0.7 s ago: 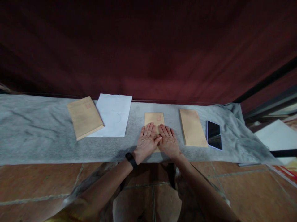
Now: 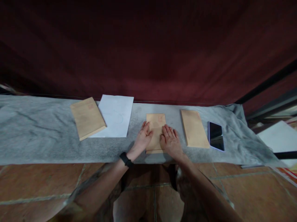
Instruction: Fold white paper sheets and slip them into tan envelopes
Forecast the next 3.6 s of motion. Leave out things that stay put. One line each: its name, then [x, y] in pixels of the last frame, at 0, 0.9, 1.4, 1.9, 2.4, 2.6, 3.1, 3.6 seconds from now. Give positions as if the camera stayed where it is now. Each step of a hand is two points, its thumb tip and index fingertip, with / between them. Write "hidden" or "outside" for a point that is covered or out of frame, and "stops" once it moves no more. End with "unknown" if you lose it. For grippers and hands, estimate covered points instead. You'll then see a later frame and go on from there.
tan envelope: [156, 132] [154, 116] [156, 124] stops
left hand: [152, 132]/[151, 123] [152, 122]/[154, 120] [154, 136]/[152, 124] [163, 147]/[162, 134] [168, 155]/[164, 137] [166, 152]/[164, 136] [158, 126]/[158, 119] [162, 122]/[163, 115]
right hand: [163, 136]/[163, 127] [161, 133]/[159, 125] [171, 129]/[171, 124] [163, 138]/[160, 129] [165, 135]/[163, 125] [165, 134]/[163, 125] [163, 133]/[162, 124] [166, 131]/[162, 125]

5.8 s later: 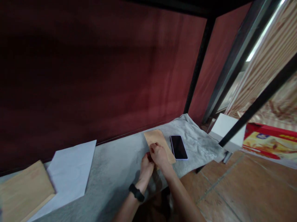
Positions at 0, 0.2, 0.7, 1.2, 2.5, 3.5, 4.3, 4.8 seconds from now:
white paper sheet: [71, 174] [71, 174] [69, 175] [78, 179] [123, 169] [124, 167] [121, 169] [122, 168]
left hand: [156, 157]/[155, 154] [138, 161]/[135, 153] [83, 182]/[82, 180] [83, 186]/[91, 179] [127, 175]/[123, 164] [112, 182]/[109, 171] [104, 186]/[108, 171] [124, 182]/[117, 169]
right hand: [152, 149]/[150, 150] [151, 150]/[148, 151] [135, 160]/[132, 159] [131, 161]/[129, 161] unknown

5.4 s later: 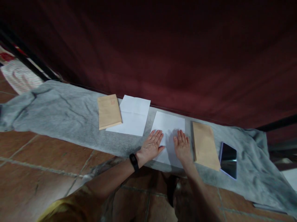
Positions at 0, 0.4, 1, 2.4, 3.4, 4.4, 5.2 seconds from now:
left hand: [165, 147]/[164, 135] [167, 133]/[168, 126] [166, 122]/[164, 115] [162, 133]/[162, 124] [160, 145]/[163, 135] [167, 134]/[170, 128] [164, 122]/[163, 114]
right hand: [175, 139]/[178, 131] [172, 133]/[172, 126] [176, 129]/[179, 123] [176, 136]/[179, 128] [177, 145]/[182, 137] [170, 133]/[170, 127] [176, 127]/[182, 122]

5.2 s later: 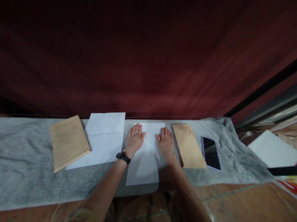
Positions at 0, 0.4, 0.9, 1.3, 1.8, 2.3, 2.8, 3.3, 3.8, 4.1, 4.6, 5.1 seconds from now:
white paper sheet: [148, 150] [148, 150] [151, 150] [151, 149] [150, 138] [150, 137] [149, 143] stops
left hand: [144, 134]/[141, 126] [148, 155]/[149, 142] [148, 182]/[158, 168] [143, 169]/[148, 171] [137, 143]/[139, 143] [133, 145]/[133, 135] [131, 150]/[132, 135] [131, 150]/[136, 139] [130, 151]/[136, 141] [135, 148]/[139, 140] [145, 152]/[144, 141] [141, 149]/[140, 139]
right hand: [158, 136]/[162, 129] [165, 140]/[165, 134] [168, 143]/[169, 139] [171, 144]/[169, 138] [163, 147]/[164, 148] [166, 146]/[165, 148] [166, 149]/[167, 141] [166, 150]/[166, 144] [166, 151]/[166, 145] [162, 150]/[161, 143] [155, 152]/[155, 142] [158, 152]/[157, 142]

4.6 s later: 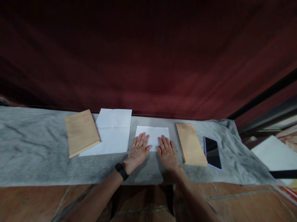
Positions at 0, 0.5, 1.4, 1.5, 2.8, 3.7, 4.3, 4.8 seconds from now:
left hand: [149, 146]/[148, 137] [145, 143]/[144, 134] [152, 138]/[153, 130] [153, 139]/[155, 131] [152, 139]/[153, 131] [146, 138]/[142, 130] [152, 136]/[151, 128] [149, 134]/[148, 126]
right hand: [158, 148]/[159, 139] [161, 147]/[161, 139] [160, 141]/[160, 134] [157, 139]/[156, 132] [156, 138]/[156, 131] [158, 140]/[160, 131] [160, 138]/[162, 130] [157, 135]/[159, 129]

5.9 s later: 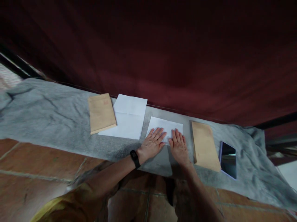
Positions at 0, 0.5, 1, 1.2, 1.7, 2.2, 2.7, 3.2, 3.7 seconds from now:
white paper sheet: [165, 131] [165, 131] [165, 131] [165, 131] [165, 132] [167, 132] [177, 127] [165, 139] [164, 140]
left hand: [164, 144]/[166, 134] [162, 146]/[164, 136] [159, 144]/[160, 134] [157, 143]/[159, 134] [156, 136]/[155, 127] [156, 130]/[151, 119] [156, 122]/[154, 117] [156, 145]/[156, 140] [153, 137]/[150, 141]
right hand: [170, 141]/[173, 131] [175, 143]/[181, 134] [176, 144]/[183, 135] [177, 144]/[184, 135] [165, 147]/[167, 136] [161, 146]/[163, 134] [188, 131]/[181, 126] [177, 137]/[183, 128] [170, 140]/[172, 130]

